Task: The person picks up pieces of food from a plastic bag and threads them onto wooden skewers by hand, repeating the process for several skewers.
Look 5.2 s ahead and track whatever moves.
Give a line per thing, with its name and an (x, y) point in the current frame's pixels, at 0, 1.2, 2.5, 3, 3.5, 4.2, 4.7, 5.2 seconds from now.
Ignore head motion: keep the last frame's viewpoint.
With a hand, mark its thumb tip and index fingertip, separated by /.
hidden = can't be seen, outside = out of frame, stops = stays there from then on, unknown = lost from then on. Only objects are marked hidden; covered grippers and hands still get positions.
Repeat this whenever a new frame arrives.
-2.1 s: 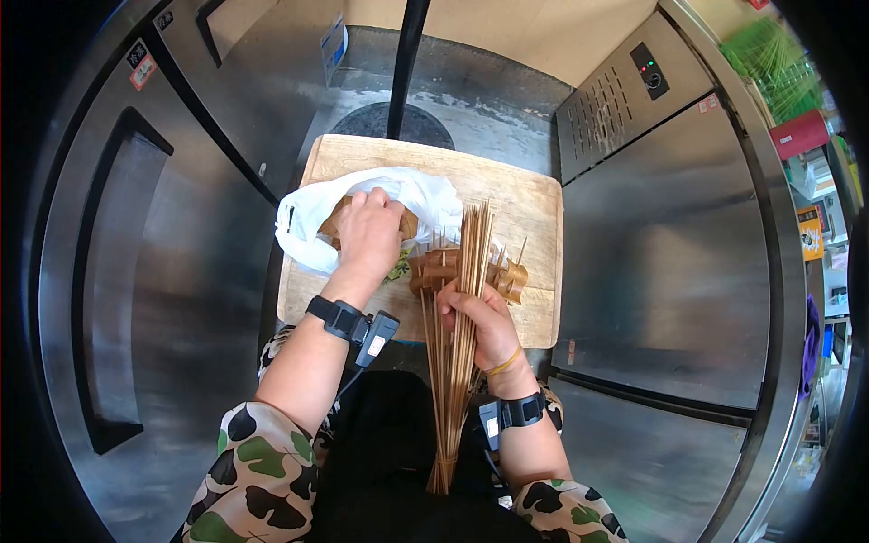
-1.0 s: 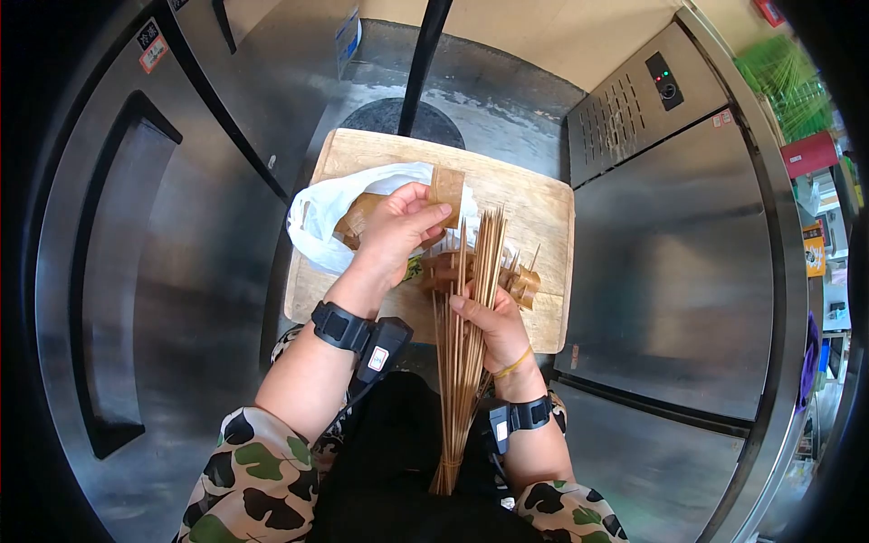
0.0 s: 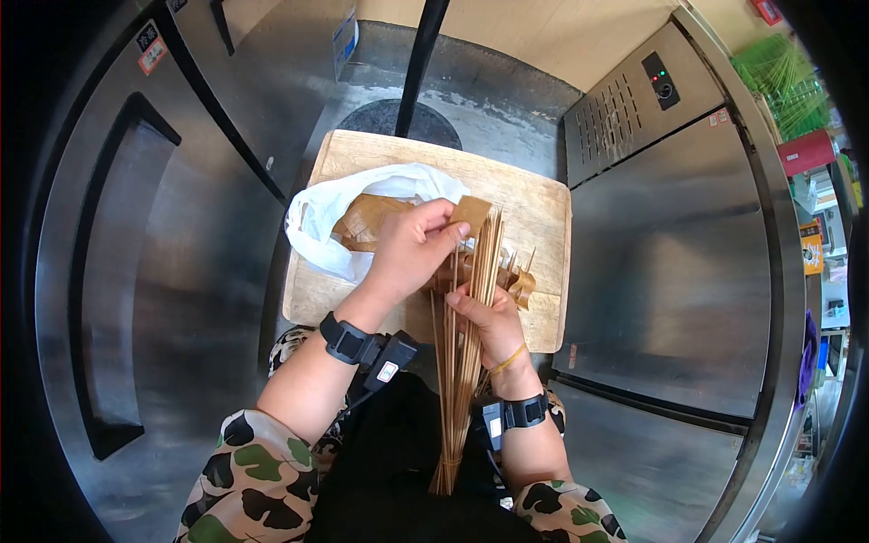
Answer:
brown tofu skin slice: (468, 216) (451, 238) (447, 272) (452, 273) (447, 275) (433, 274) (427, 276) (425, 277)
brown tofu skin slice: hidden hidden hidden hidden (442, 238) (438, 194) (443, 198) (448, 200)
left hand: (461, 227)/(459, 225) (451, 220)/(457, 217) (451, 226)/(445, 217) (438, 235)/(439, 219) (426, 238)/(433, 224) (434, 194)/(433, 190) (443, 195)/(439, 192) (448, 199)/(448, 192)
right hand: (454, 297)/(459, 296) (453, 297)/(458, 294) (486, 292)/(473, 297) (483, 299)/(474, 300) (471, 301)/(468, 294) (461, 297)/(464, 293) (453, 297)/(458, 293) (447, 299)/(451, 293)

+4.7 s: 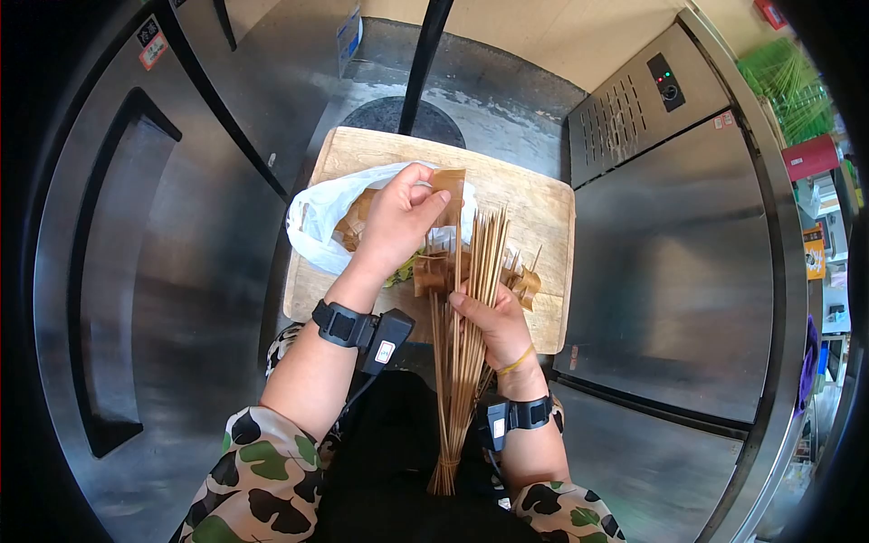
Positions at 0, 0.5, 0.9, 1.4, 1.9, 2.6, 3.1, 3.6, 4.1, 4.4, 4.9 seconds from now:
brown tofu skin slice: (447, 197) (452, 199) (465, 208) (451, 215) (457, 241) (455, 233) (460, 261) (455, 265) (432, 272) stops
brown tofu skin slice: hidden hidden hidden hidden hidden hidden hidden hidden hidden (387, 211) (434, 206)
left hand: (446, 194)/(442, 191) (452, 198)/(452, 191) (461, 209)/(462, 200) (449, 205)/(454, 192) (456, 220)/(462, 223) (459, 220)/(460, 212) (465, 268)/(463, 247) (462, 260)/(459, 241) (379, 218)/(377, 204) (384, 202)/(382, 196) (433, 192)/(436, 184)

